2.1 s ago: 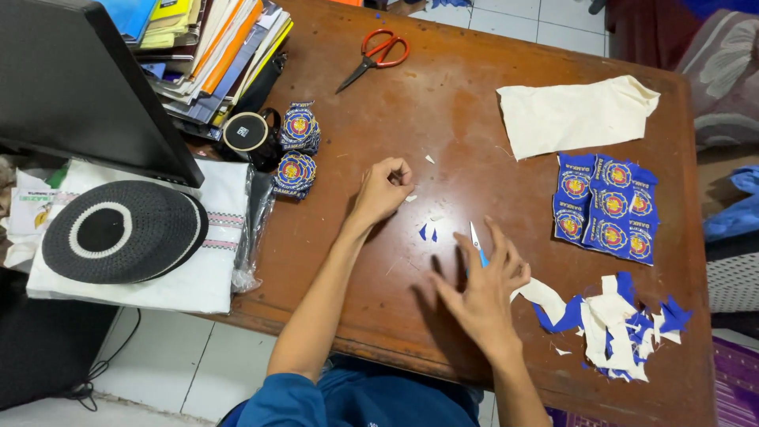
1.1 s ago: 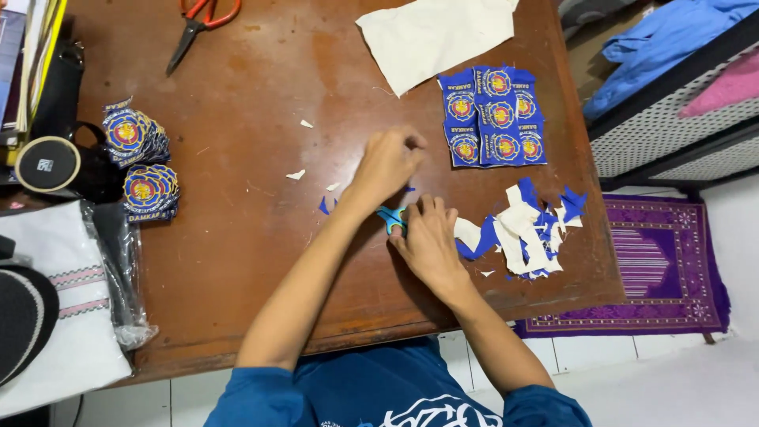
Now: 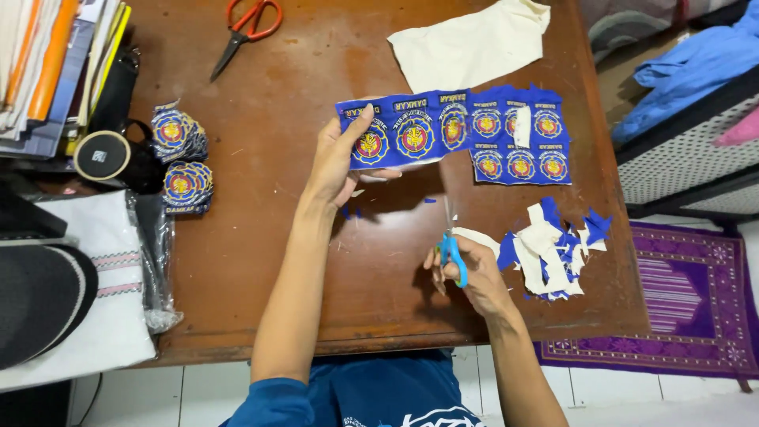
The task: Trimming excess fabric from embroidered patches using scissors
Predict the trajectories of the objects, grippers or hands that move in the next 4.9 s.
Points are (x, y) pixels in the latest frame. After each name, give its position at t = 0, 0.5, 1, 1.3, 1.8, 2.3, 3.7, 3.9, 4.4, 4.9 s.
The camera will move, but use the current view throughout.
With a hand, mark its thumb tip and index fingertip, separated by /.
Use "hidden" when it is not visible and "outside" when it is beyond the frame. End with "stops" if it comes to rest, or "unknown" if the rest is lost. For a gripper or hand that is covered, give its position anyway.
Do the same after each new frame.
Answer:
small blue-handled scissors: (451, 244) (357, 181) (355, 190) (365, 186) (380, 179) (393, 159) (406, 169) (405, 165) (405, 158) (409, 153)
blue embroidered patch strip: (406, 130) (338, 99) (350, 112) (349, 117) (359, 85) (377, 95) (375, 98) (372, 105) (401, 94) (402, 92)
left hand: (374, 105)/(374, 117) (320, 109)/(318, 101) (323, 115)/(318, 112) (327, 126)/(319, 123) (344, 88)/(334, 85) (365, 93)/(360, 81) (357, 102)/(364, 90) (361, 96)/(357, 93) (389, 89)/(383, 92) (386, 93)/(385, 98)
right hand: (442, 268)/(436, 261) (358, 198)/(355, 205) (350, 220)/(358, 209) (361, 215)/(374, 210) (369, 201)/(379, 203) (388, 180)/(385, 182) (397, 199)/(410, 189) (392, 184)/(406, 181) (398, 176)/(401, 185) (401, 171)/(409, 181)

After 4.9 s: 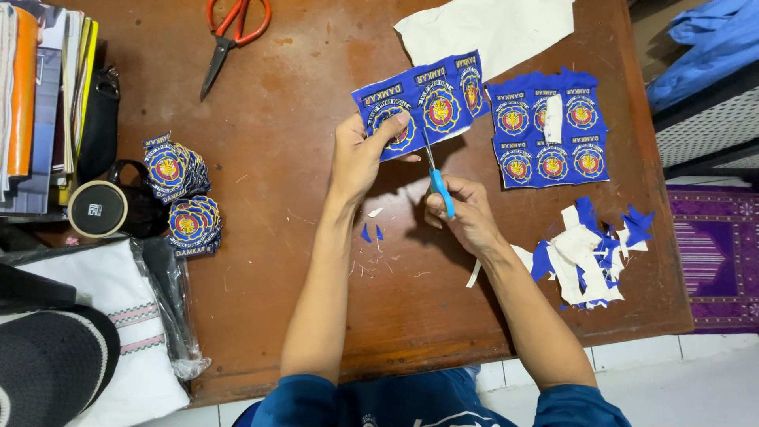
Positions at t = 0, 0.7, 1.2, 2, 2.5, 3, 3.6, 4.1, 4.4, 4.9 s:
left hand: (407, 115)/(405, 119) (406, 121)/(406, 124) (412, 130)/(411, 132) (410, 118)/(411, 116) (404, 113)/(403, 115) (414, 123)/(413, 123) (416, 121)/(416, 122) (420, 122)/(418, 120) (437, 145)/(420, 128) (438, 136)/(423, 120)

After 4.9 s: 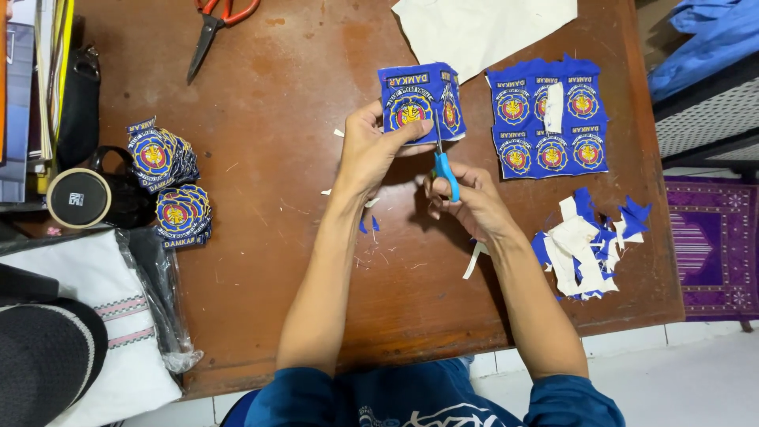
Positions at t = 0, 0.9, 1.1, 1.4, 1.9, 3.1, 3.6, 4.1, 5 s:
blue embroidered patch strip: (422, 104) (402, 97) (403, 96) (408, 101) (414, 107) (433, 115) (437, 119) (442, 122) (437, 137)
left hand: (439, 123)/(422, 107) (424, 113)/(407, 99) (423, 111)/(407, 99) (430, 116)/(412, 101) (432, 122)/(415, 104) (432, 106)/(434, 114) (439, 110)/(440, 120) (441, 116)/(443, 125) (441, 129)/(442, 133)
right hand: (428, 182)/(430, 184) (425, 182)/(439, 193) (426, 180)/(442, 193) (429, 179)/(443, 193) (434, 176)/(440, 184) (435, 181)/(439, 190) stops

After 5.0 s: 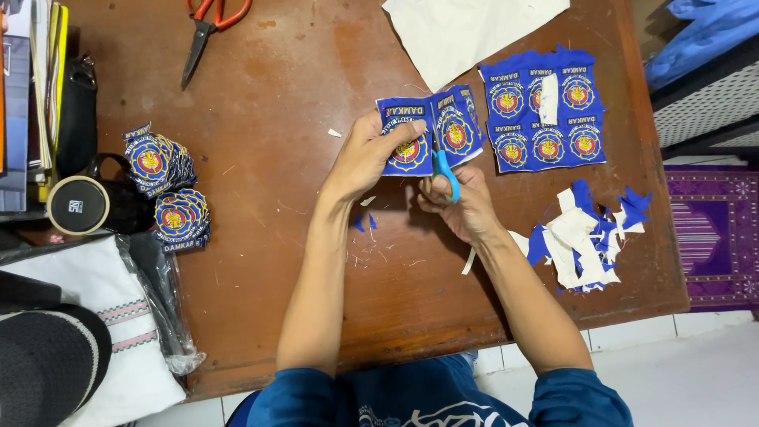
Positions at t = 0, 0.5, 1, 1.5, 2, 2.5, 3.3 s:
small blue-handled scissors: (440, 160) (445, 160) (448, 157) (453, 155) (471, 163) (493, 192) (561, 151)
blue embroidered patch strip: (429, 133) (421, 136) (438, 140) (439, 146) (444, 126) (458, 122) (552, 117)
single blue embroidered patch: hidden hidden hidden hidden (378, 135) (399, 140) (413, 139)
left hand: (430, 124)/(433, 129) (434, 122)/(436, 123) (430, 138)/(434, 138) (437, 146)/(443, 143) (398, 125)/(399, 121) (415, 131)/(418, 127) (434, 133)/(424, 121)
right hand: (433, 179)/(438, 189) (437, 177)/(440, 192) (444, 172)/(449, 190) (449, 169)/(447, 186) (464, 191)/(485, 197) (485, 225)/(499, 207) (535, 167)/(573, 174)

